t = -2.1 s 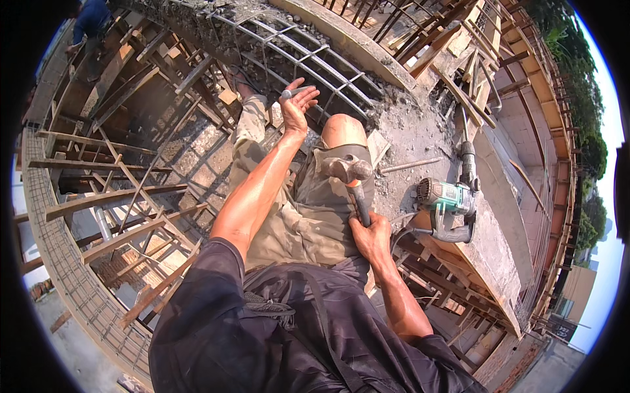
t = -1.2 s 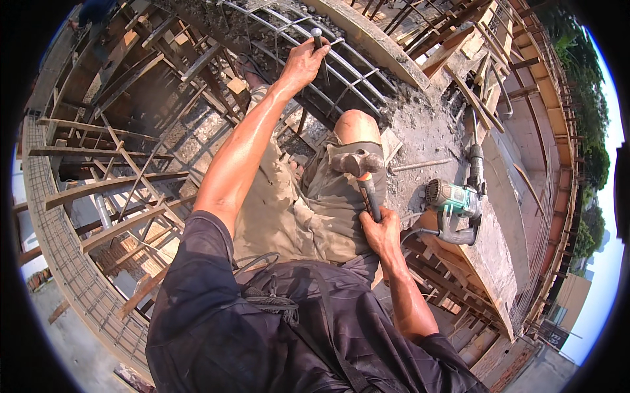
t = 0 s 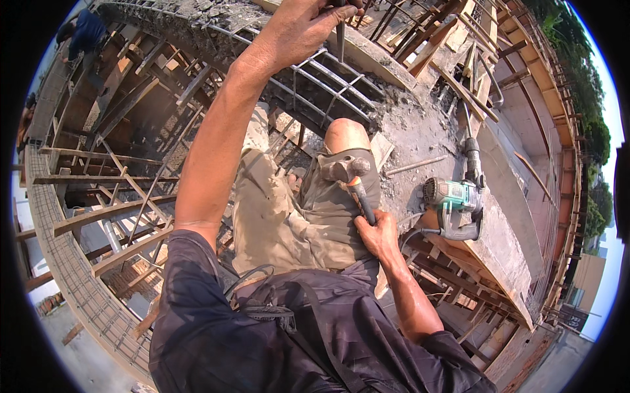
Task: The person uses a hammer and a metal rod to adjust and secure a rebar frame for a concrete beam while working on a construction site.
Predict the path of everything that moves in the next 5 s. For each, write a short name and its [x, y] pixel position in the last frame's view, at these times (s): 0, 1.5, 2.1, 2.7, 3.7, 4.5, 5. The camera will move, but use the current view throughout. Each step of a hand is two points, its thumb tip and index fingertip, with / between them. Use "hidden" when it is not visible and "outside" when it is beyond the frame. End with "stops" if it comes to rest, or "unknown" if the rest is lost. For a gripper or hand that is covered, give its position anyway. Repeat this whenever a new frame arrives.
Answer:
hammer with black and orange handle: [363, 202] [479, 87] [416, 80] [407, 89] [536, 52] [399, 91] [520, 56]
pointed steel rod (chisel): [341, 25] [351, 50] [355, 50] [353, 49] [347, 50] [344, 55] [346, 58]
left hand: [351, 7]/[354, 4] [365, 48]/[365, 41] [360, 51]/[362, 43] [367, 49]/[364, 45] [360, 53]/[357, 49] [355, 61]/[354, 50] [346, 65]/[352, 49]
right hand: [360, 219]/[364, 223] [435, 79]/[433, 100] [399, 85]/[405, 103] [395, 98]/[404, 112] unknown

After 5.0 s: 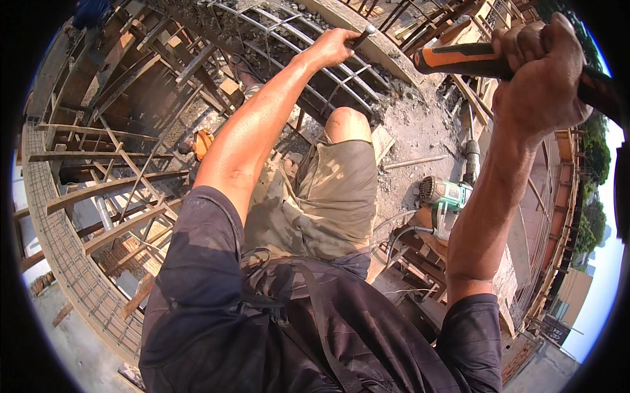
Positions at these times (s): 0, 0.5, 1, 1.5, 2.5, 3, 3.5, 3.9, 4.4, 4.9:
hammer with black and orange handle: [537, 67] [533, 62] [404, 132] [410, 205] [396, 224] [388, 226] [384, 222] [383, 222] [448, 185] [470, 29]
pointed steel rod (chisel): [351, 45] [349, 47] [348, 40] [344, 37] [326, 21] [369, 65] outside outside outside outside
left hand: [352, 52]/[358, 37] [351, 57]/[357, 39] [377, 49]/[371, 38] [368, 28]/[348, 45] [355, 14]/[343, 33] [392, 56]/[368, 69] outside outside outside outside
right hand: [513, 23]/[500, 45] [492, 31]/[482, 59] [393, 143]/[394, 154] [396, 208]/[399, 219] [381, 229]/[385, 239] [376, 231]/[379, 241] [374, 231]/[376, 242] [372, 230]/[374, 240] [430, 184]/[430, 197] [448, 27]/[454, 46]

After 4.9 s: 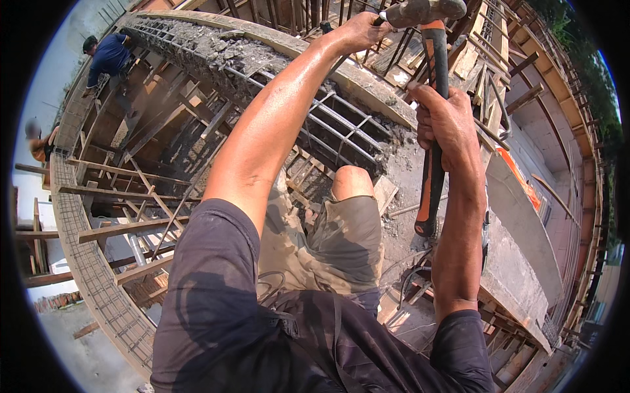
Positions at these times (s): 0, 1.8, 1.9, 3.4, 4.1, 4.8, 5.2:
hammer with black and orange handle: [438, 84] [369, 241] [369, 241] [370, 240] [563, 216] [567, 193] [584, 191]
pointed steel rod (chisel): [352, 47] [295, 66] [295, 70] [438, 90] [472, 78] [402, 97] [403, 88]
left hand: [400, 26]/[381, 38] [304, 37]/[305, 65] [308, 39]/[307, 69] [472, 82]/[447, 107] [489, 75]/[490, 76] [466, 22]/[456, 46] [484, 43]/[476, 57]
right hand: [415, 88]/[425, 106] [359, 253]/[362, 262] [358, 253]/[362, 262] [360, 250]/[363, 260] [557, 177]/[547, 209] [556, 161]/[553, 191] [574, 146]/[566, 175]

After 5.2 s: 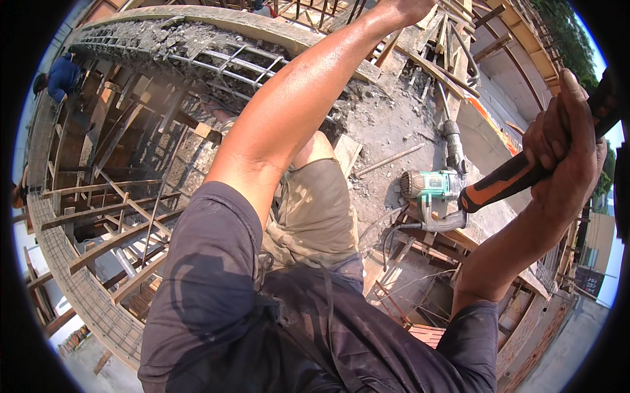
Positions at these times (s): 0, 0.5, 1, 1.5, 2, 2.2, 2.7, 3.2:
hammer with black and orange handle: [576, 133] [519, 68] [544, 82] [450, 37] [446, 168] [428, 192] [401, 202] [423, 168]
pointed steel rod (chisel): [343, 36] [345, 29] [322, 29] [294, 30] [261, 34] [275, 46] [291, 26] [315, 23]
left hand: outside [367, 12]/[355, 30] outside outside outside outside [311, 3]/[310, 25] [336, 2]/[318, 10]
right hand: [558, 79]/[552, 113] [487, 52]/[504, 88] [517, 60]/[528, 101] [426, 35]/[448, 54] [426, 167]/[436, 182] [410, 198]/[419, 211] [386, 208]/[396, 220] [400, 174]/[410, 189]

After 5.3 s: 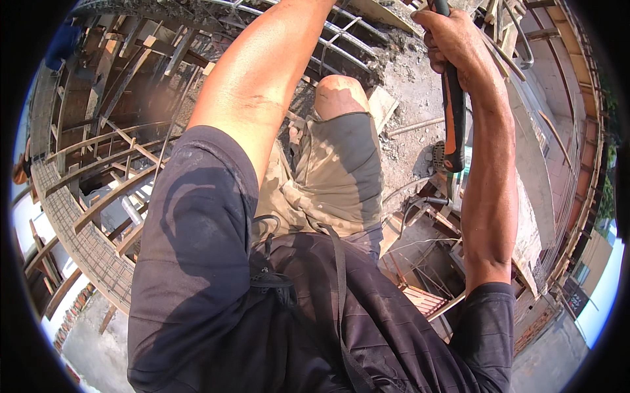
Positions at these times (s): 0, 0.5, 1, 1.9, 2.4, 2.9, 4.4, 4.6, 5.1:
hammer with black and orange handle: [445, 22] [458, 30] [541, 14] [417, 193] [399, 200] [393, 200] [400, 193] [400, 192] [404, 190]
pointed steel rod (chisel): hidden hidden hidden outside outside outside [162, 79] [175, 128] [228, 168]
left hand: outside outside outside outside outside outside [96, 58]/[126, 80] [122, 118]/[149, 134] [243, 226]/[234, 220]
right hand: [423, 9]/[430, 24] outside unknown

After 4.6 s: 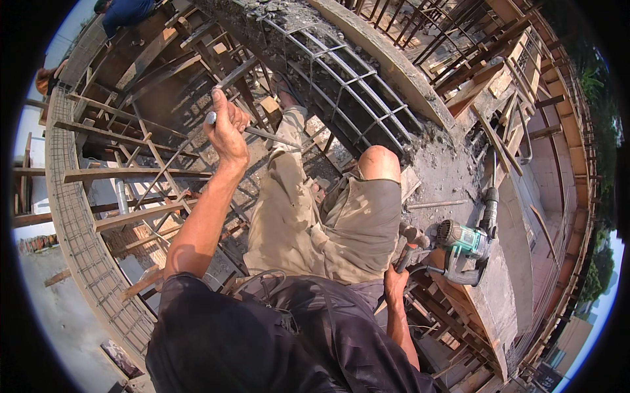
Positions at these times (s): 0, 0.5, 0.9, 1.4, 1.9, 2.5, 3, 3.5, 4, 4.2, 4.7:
pointed steel rod (chisel): [256, 132] [269, 192] [273, 201] [275, 173] [308, 139] [322, 154] [329, 158] [327, 159] [323, 163] [314, 159] [324, 169]
left hand: [215, 92]/[226, 123] [263, 250]/[255, 242] [254, 258]/[262, 246] [258, 212]/[255, 201] [301, 162]/[297, 158] [307, 175]/[306, 169] [315, 177]/[315, 167] [314, 175]/[314, 166] [313, 179]/[312, 172] [308, 175]/[308, 171] [323, 190]/[318, 179]

